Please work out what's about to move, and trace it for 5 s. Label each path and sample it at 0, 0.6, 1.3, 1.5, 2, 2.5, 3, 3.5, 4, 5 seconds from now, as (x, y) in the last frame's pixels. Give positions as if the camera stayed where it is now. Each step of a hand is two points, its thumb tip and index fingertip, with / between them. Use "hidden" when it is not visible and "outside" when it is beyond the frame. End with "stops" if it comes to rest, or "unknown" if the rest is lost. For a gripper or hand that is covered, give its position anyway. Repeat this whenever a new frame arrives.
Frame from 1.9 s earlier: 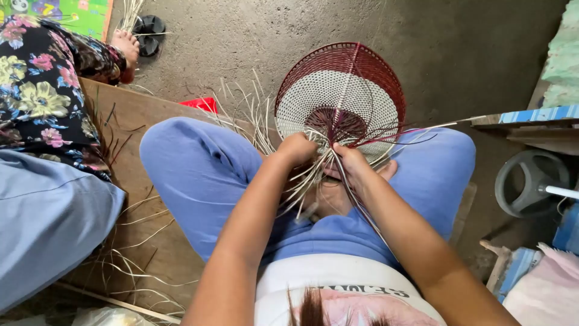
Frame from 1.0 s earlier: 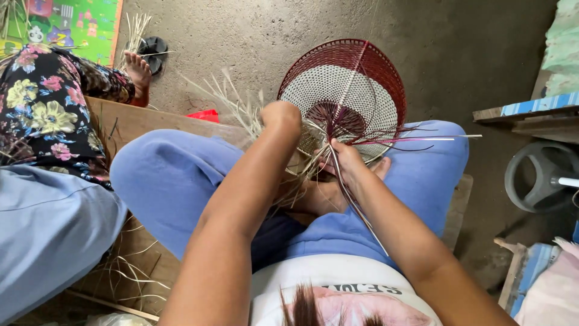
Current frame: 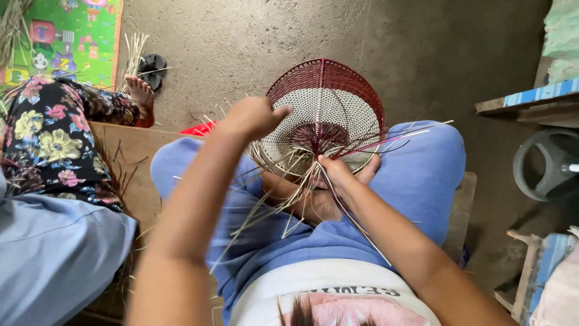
left hand: (295, 108)/(269, 122) (307, 153)/(300, 168) (312, 158)/(307, 166) (309, 164)/(302, 170) (323, 168)/(319, 171) (305, 170)/(303, 172) (310, 160)/(302, 166) (308, 157)/(298, 166) (325, 163)/(318, 163) (328, 193)/(326, 188)
right hand: (321, 154)/(317, 162) (319, 156)/(319, 168) (318, 158)/(319, 167) (318, 158)/(320, 168) (317, 153)/(320, 159) (320, 159)/(319, 168) (319, 158)/(319, 168) (319, 157)/(318, 169) (318, 155)/(319, 166) (317, 173)/(318, 171)

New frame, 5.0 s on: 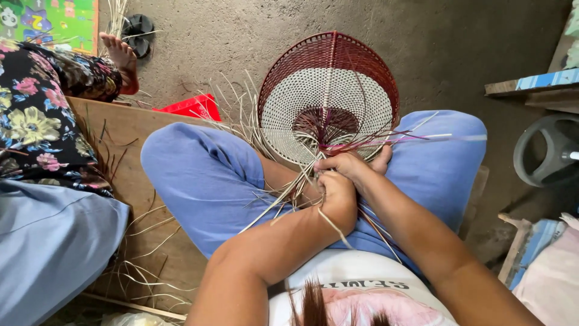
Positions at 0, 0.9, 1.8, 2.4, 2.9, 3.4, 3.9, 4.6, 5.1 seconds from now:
left hand: (330, 185)/(329, 180) (307, 151)/(308, 149) (317, 165)/(327, 138) (313, 188)/(308, 180) (282, 126)/(304, 113) (312, 152)/(310, 158) (315, 152)/(312, 156) (316, 152)/(307, 156) (319, 149)/(315, 159)

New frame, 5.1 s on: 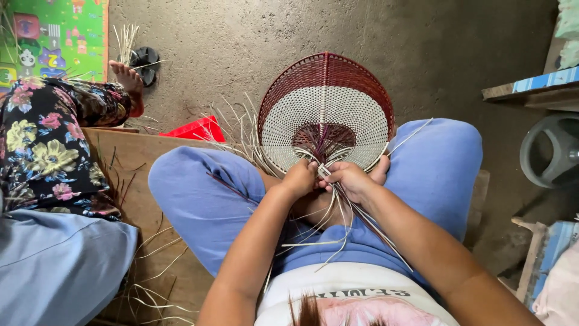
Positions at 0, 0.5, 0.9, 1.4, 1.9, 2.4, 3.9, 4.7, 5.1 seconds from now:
maroon and white woven hand fan: (325, 112) (325, 112) (324, 112) (323, 112) (322, 113) (324, 112) (328, 114) (308, 120) (306, 113)
left hand: (318, 162)/(315, 172) (321, 174)/(318, 181) (321, 173)/(319, 181) (321, 174)/(319, 181) (322, 171)/(320, 181) (319, 171)/(319, 180) (318, 170)/(321, 176) (325, 165)/(321, 168) (322, 164)/(323, 169)
right hand: (323, 180)/(321, 172) (325, 179)/(328, 168) (326, 177)/(325, 165) (320, 166)/(325, 168) (319, 179)/(322, 180) (333, 166)/(334, 176) (324, 175)/(325, 176) (323, 170)/(327, 171) (324, 168)/(329, 173)

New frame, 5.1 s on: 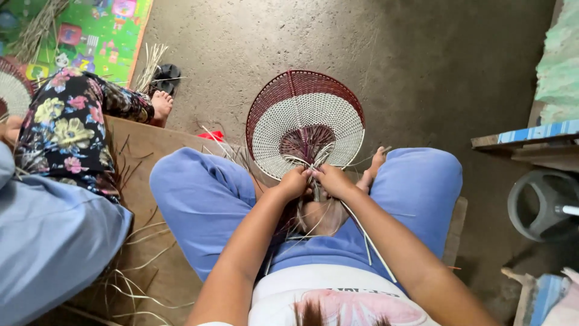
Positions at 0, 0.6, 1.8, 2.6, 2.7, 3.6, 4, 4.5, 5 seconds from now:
right hand: (313, 173)/(317, 179) (317, 174)/(319, 180) (321, 167)/(323, 161) (317, 165)/(318, 159) (317, 165)/(318, 159) (316, 165)/(320, 165) (316, 167)/(319, 165) (311, 171)/(318, 173) (310, 166)/(317, 174)

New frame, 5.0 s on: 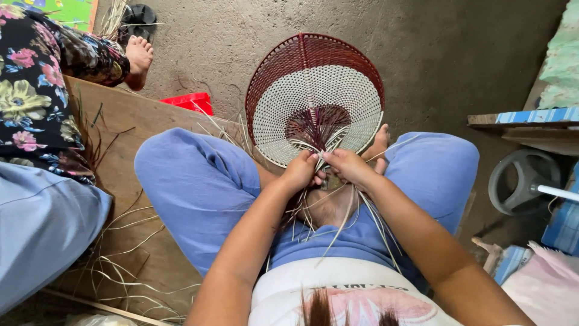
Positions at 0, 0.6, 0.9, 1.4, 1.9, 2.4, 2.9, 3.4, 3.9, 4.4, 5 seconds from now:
left hand: (316, 156)/(319, 160) (314, 159)/(311, 160) (313, 156)/(312, 159) (311, 165)/(304, 162) (308, 164)/(309, 162) (314, 163)/(310, 160) (305, 162)/(303, 159) (304, 175)/(306, 175) (303, 174)/(305, 178) (312, 169)/(306, 169) (307, 175)/(306, 177)
right hand: (322, 153)/(329, 161) (319, 153)/(325, 159) (319, 154)/(325, 160) (319, 153)/(325, 159) (318, 153)/(324, 159) (318, 153)/(324, 160) (317, 153)/(324, 161) (311, 152)/(321, 161) (306, 155)/(314, 159) (310, 155)/(317, 159) (308, 153)/(313, 156)

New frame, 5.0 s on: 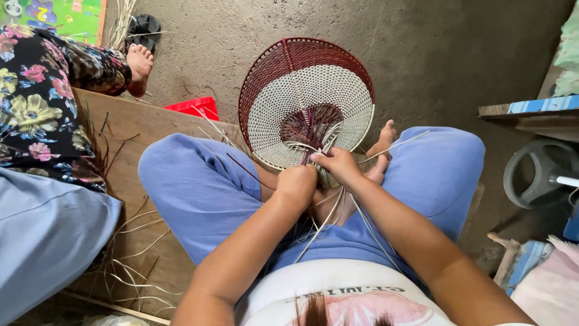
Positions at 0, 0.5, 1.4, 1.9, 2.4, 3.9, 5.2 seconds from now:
maroon and white woven hand fan: (306, 101) (308, 100) (307, 100) (307, 100) (308, 101) (311, 101) (325, 101)
left hand: (309, 176)/(307, 178) (304, 149)/(299, 153) (309, 152)/(309, 154) (310, 157)/(307, 161) (311, 156)/(309, 159) (319, 161)/(317, 165) (323, 154)/(321, 160)
right hand: (308, 155)/(314, 157) (309, 155)/(317, 160) (307, 155)/(314, 160) (309, 156)/(316, 160) (309, 157)/(315, 161) (325, 160)/(327, 161) (325, 160)/(328, 163)

